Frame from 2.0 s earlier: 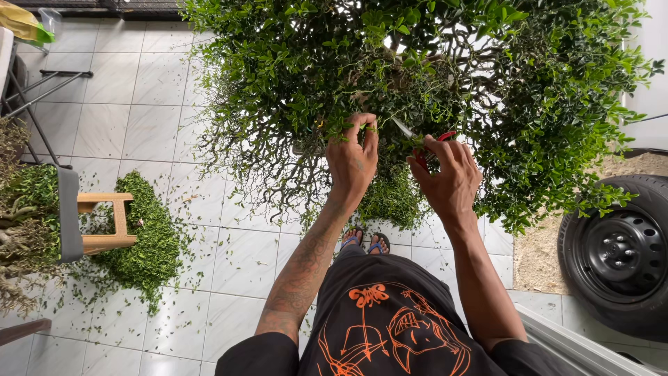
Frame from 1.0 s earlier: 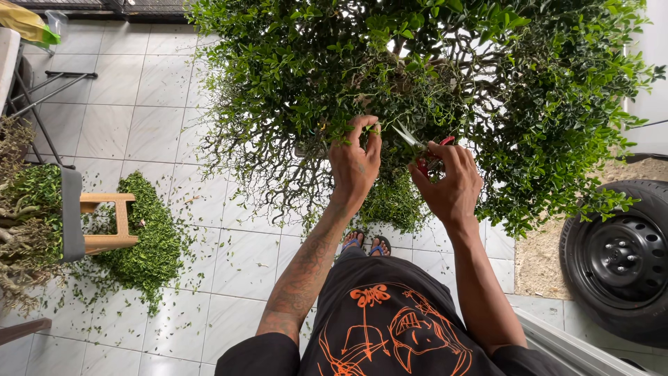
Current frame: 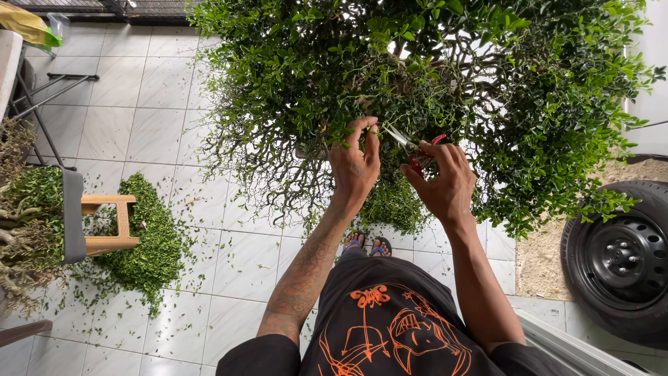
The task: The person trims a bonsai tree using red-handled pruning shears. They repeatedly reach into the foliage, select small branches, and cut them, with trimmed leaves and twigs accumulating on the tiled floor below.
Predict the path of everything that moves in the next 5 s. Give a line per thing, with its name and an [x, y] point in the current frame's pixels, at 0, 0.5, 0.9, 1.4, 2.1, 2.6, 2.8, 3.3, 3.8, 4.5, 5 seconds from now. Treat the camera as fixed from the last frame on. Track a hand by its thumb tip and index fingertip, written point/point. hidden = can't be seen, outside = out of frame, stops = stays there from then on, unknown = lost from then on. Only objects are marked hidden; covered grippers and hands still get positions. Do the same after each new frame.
red-handled pruning shears: [413, 149] [411, 150] [420, 151] [420, 144] [423, 142] [433, 136] [433, 137] [433, 140] [430, 133] [426, 140] [433, 143]
left hand: [375, 126]/[377, 120] [373, 129]/[376, 121] [378, 138]/[379, 135] [380, 142]/[383, 136] [390, 147]/[396, 133] [400, 148]/[385, 110] [397, 145]/[377, 96] [405, 126]/[396, 98] [404, 115]/[389, 94] [404, 123]/[392, 103] [405, 124]/[392, 104]
right hand: [406, 165]/[422, 146] [400, 167]/[416, 151] [411, 166]/[430, 150] [413, 165]/[429, 141] [413, 158]/[434, 138] [421, 148]/[438, 138] [422, 153]/[441, 141] [419, 158]/[442, 141] [419, 142]/[438, 135] [417, 153]/[435, 141] [419, 161]/[442, 143]

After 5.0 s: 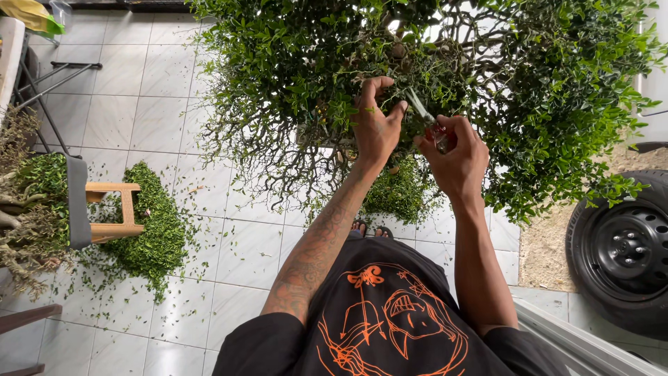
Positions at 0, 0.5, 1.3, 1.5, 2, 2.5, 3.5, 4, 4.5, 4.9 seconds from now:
red-handled pruning shears: [431, 122] [425, 115] [426, 117] [424, 119] [431, 120] [426, 118] [430, 110] [433, 108] [432, 112] [429, 120]
left hand: [403, 104]/[390, 82] [401, 103]/[388, 78] [397, 105]/[386, 77] [397, 106]/[387, 75] [400, 105]/[386, 75] [400, 101]/[388, 80] [389, 93]/[390, 86] [390, 97]/[385, 84] [385, 96]/[380, 75] [389, 94]/[380, 70]
right hand: [416, 141]/[440, 122] [416, 134]/[433, 117] [421, 135]/[435, 116] [420, 136]/[432, 118] [424, 140]/[442, 121] [416, 135]/[435, 119] [418, 127]/[439, 106] [424, 124]/[442, 108] [419, 127]/[441, 110] [420, 139]/[439, 117]

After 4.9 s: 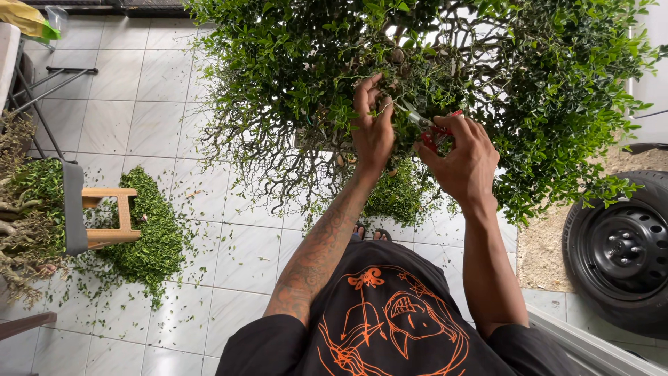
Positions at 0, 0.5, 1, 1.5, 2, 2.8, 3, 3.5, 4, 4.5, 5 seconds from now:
red-handled pruning shears: [428, 124] [448, 130] [427, 114] [429, 114] [421, 116] [422, 113] [422, 112] [424, 109] [416, 109] stops
left hand: [388, 99]/[380, 76] [407, 99]/[377, 73] [408, 108]/[372, 69] [407, 106]/[371, 68] [405, 110]/[372, 68] [406, 110]/[390, 105] stops
right hand: [419, 143]/[438, 121] [434, 147]/[457, 130] [411, 130]/[435, 110] [414, 130]/[440, 116] [410, 132]/[432, 117] [410, 127]/[434, 113] [410, 127]/[431, 115] [415, 126]/[439, 110] [410, 125]/[429, 111] stops

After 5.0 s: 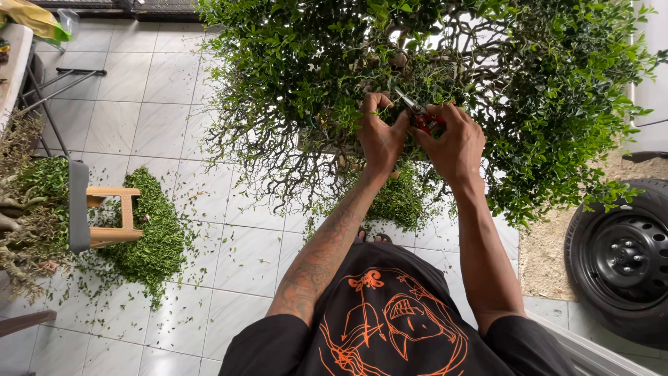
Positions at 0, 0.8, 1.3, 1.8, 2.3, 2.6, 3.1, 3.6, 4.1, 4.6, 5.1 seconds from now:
red-handled pruning shears: [420, 112] [417, 110] [425, 109] [426, 109] [433, 124] [438, 111] [434, 122] [426, 118] [437, 128] [424, 130] [417, 122]
left hand: [406, 113]/[390, 110] [408, 113]/[389, 109] [410, 113]/[394, 112] [406, 109]/[385, 101] [397, 97]/[371, 79] [390, 97]/[370, 85] [398, 99]/[368, 78] [404, 103]/[372, 81] [388, 112]/[369, 88] [385, 114]/[366, 88] [382, 110]/[363, 87]
right hand: [415, 127]/[429, 113] [410, 125]/[430, 111] [414, 130]/[433, 111] [417, 126]/[437, 112] [421, 139]/[444, 124] [423, 125]/[444, 115] [424, 135]/[442, 125] [415, 133]/[435, 120] [425, 142]/[443, 127] [409, 147]/[434, 128] [405, 138]/[423, 118]

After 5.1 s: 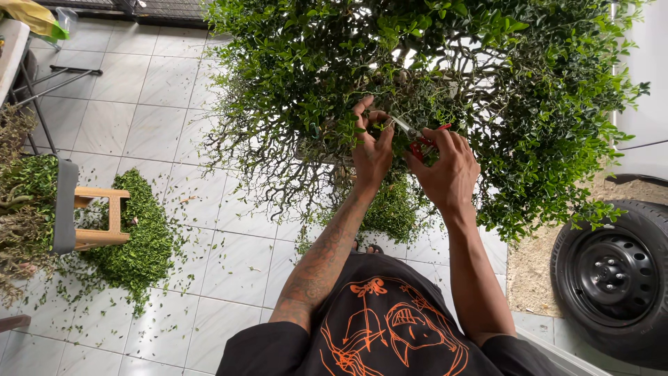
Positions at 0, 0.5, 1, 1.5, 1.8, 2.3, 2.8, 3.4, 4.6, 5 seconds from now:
red-handled pruning shears: [420, 137] [425, 140] [421, 139] [427, 141] [417, 148] [414, 148] [417, 143] [419, 139] [433, 166] [435, 171]
left hand: [387, 124]/[370, 102] [386, 123]/[370, 100] [389, 127]/[372, 101] [387, 125]/[371, 101] [384, 122]/[370, 99] [383, 124]/[370, 102] [384, 123]/[368, 99] [385, 123]/[369, 99] [396, 129]/[363, 85] [391, 128]/[363, 83]
right hand: [408, 152]/[426, 133] [416, 156]/[434, 141] [411, 157]/[428, 135] [417, 155]/[434, 143] [407, 163]/[425, 148] [402, 162]/[419, 147] [410, 160]/[424, 141] [416, 159]/[425, 138] [417, 177]/[440, 164] [419, 181]/[442, 169]

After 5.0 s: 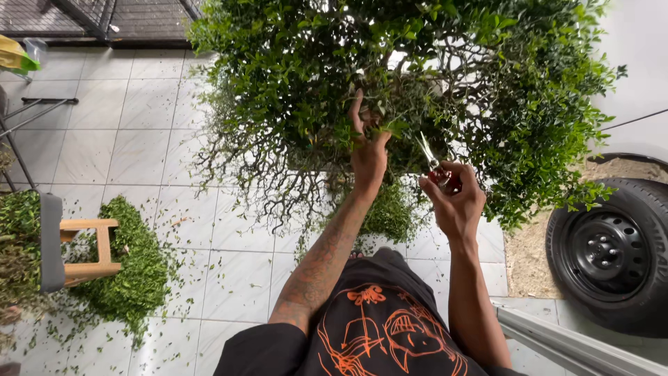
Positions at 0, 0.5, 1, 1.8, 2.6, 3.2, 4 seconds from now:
red-handled pruning shears: [436, 168] [451, 174] [437, 142] [431, 135] [433, 129] [443, 131] [439, 135]
left hand: [390, 130]/[359, 89] [400, 119]/[351, 92] [401, 132]/[360, 91] [404, 126]/[358, 87] [397, 126]/[356, 91] [395, 115]/[356, 88] [401, 104]/[352, 80]
right hand: [421, 179]/[442, 165] [438, 189]/[455, 170] [430, 160]/[446, 137] [432, 155]/[440, 129] [422, 145]/[443, 124] [433, 147]/[451, 127] [427, 149]/[445, 130]

